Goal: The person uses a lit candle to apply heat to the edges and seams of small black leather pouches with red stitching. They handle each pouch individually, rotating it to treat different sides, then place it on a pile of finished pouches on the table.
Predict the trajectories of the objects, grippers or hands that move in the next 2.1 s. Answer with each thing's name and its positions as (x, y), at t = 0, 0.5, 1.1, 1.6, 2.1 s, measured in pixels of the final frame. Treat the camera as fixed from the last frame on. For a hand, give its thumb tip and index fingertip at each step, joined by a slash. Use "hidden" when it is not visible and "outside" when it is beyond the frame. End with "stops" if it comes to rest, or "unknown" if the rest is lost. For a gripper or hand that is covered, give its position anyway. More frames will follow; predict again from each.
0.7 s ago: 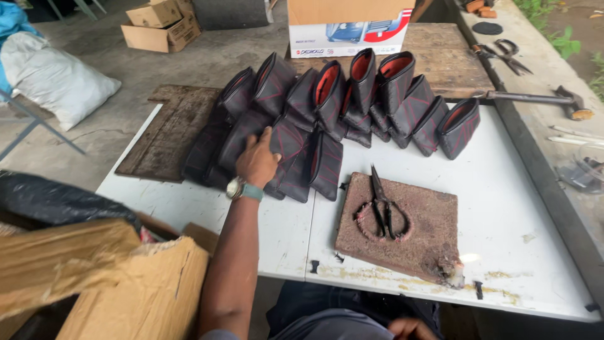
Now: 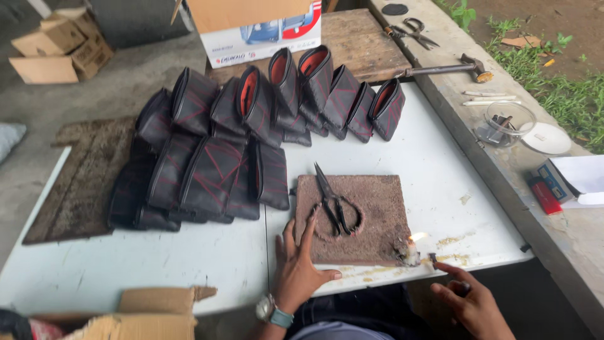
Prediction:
small black hand tool: (459, 287) (443, 270) (537, 239) (534, 145) (510, 159)
square reddish-brown stone slab: (353, 219) (360, 218) (369, 208) (364, 210) (364, 210)
left hand: (340, 273)/(309, 210) (358, 266)/(321, 209) (349, 251)/(329, 223) (346, 254)/(334, 234) (340, 261)/(331, 245)
right hand: (434, 282)/(436, 268) (428, 271)/(431, 255) (527, 251)/(528, 231) (557, 147)/(526, 142) (531, 160)/(505, 153)

